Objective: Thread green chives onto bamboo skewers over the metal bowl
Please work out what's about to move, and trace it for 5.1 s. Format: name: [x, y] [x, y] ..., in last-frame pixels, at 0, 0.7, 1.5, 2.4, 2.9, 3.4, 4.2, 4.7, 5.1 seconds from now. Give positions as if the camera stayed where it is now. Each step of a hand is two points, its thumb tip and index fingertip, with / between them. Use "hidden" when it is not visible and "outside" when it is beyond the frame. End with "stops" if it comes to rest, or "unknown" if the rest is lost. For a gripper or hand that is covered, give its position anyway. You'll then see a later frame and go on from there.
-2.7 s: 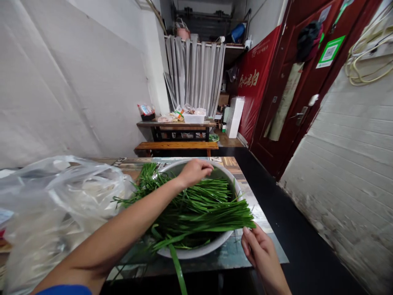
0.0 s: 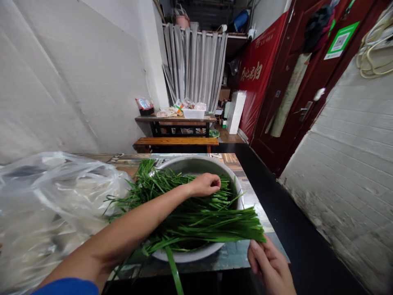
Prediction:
bamboo skewer threaded with chives: [228, 225] [228, 216] [227, 217] [228, 222] [228, 223] [226, 222] [223, 213] stops
left hand: [218, 190]/[220, 191] [235, 193]/[238, 192] [233, 194]/[237, 191] [217, 191]/[220, 194] [214, 192]/[216, 192] [217, 191]/[218, 192] [233, 187]/[232, 193] [233, 188]/[236, 186] [233, 188]/[235, 187]
right hand: [251, 241]/[249, 250] [248, 226]/[246, 235] [249, 227]/[247, 239] [249, 238]/[249, 252] [250, 239]/[247, 250] [249, 238]/[247, 250] [245, 220]/[245, 232] stops

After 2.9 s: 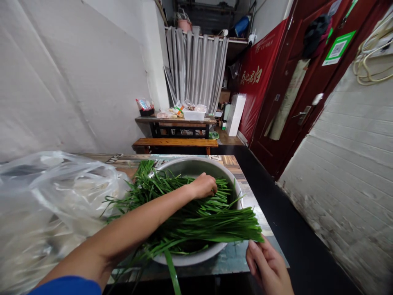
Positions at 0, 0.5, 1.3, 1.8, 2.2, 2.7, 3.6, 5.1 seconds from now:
bamboo skewer threaded with chives: [227, 225] [226, 225] [222, 214] [222, 215] [222, 215] [223, 215] [221, 215] hidden
left hand: [214, 194]/[216, 194] [216, 193]/[217, 194] [234, 189]/[232, 196] [233, 190]/[236, 189] [233, 190]/[235, 190] [235, 192]/[236, 190] [235, 205]/[239, 196] [120, 130]/[155, 114]
right hand: [250, 242]/[247, 254] [248, 241]/[247, 253] [244, 223]/[245, 235] stops

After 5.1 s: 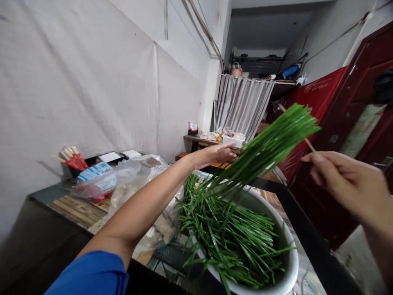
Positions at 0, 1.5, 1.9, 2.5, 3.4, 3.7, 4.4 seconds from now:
bunch of loose green chives: [230, 236] [230, 236] [230, 236] [230, 236] [230, 236] [222, 228] [205, 224]
left hand: [231, 154]/[238, 144] [194, 179]/[194, 177] unknown

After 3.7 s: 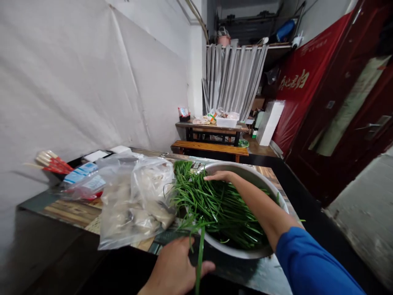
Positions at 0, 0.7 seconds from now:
bunch of loose green chives: [218, 209] [201, 208]
left hand: [207, 261]/[197, 255] [194, 211]/[190, 230]
right hand: [206, 181]/[209, 183] [204, 229]/[196, 217]

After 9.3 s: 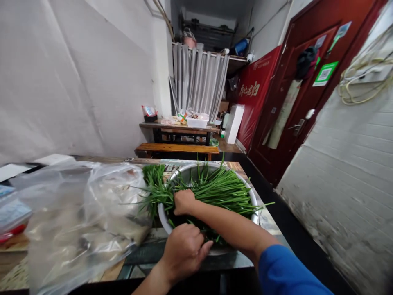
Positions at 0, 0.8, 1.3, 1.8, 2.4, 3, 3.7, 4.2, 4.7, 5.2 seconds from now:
bare bamboo skewer: hidden hidden hidden hidden hidden hidden hidden [264, 236] [252, 222] [239, 207]
single chive leaf: hidden [261, 223] [255, 208] [271, 184] [226, 172] hidden hidden hidden hidden hidden
left hand: [211, 246]/[201, 246] [218, 253]/[216, 235] [221, 249]/[219, 232] [218, 211]/[219, 201] [221, 165]/[222, 164] [229, 220]/[238, 218] [263, 243]/[265, 237] [255, 232]/[251, 226] [234, 166]/[232, 148] [216, 222]/[214, 232]

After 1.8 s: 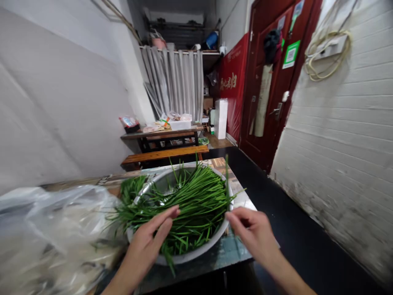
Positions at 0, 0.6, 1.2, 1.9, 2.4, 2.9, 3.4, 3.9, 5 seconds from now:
bare bamboo skewer: hidden hidden hidden hidden [241, 233] [224, 222] [205, 210] [213, 211] hidden
single chive leaf: [227, 182] [192, 176] hidden hidden hidden hidden hidden hidden hidden
left hand: [172, 224]/[180, 210] [188, 170]/[188, 168] [198, 225]/[210, 221] [236, 242]/[239, 235] [232, 230]/[231, 224] [169, 176]/[169, 156] [185, 231]/[186, 242] [187, 208]/[190, 208] [200, 198]/[202, 201]
right hand: [229, 214]/[230, 227] [191, 198]/[187, 195] [232, 208]/[231, 205] [233, 210]/[229, 208] [254, 249]/[245, 247] unknown

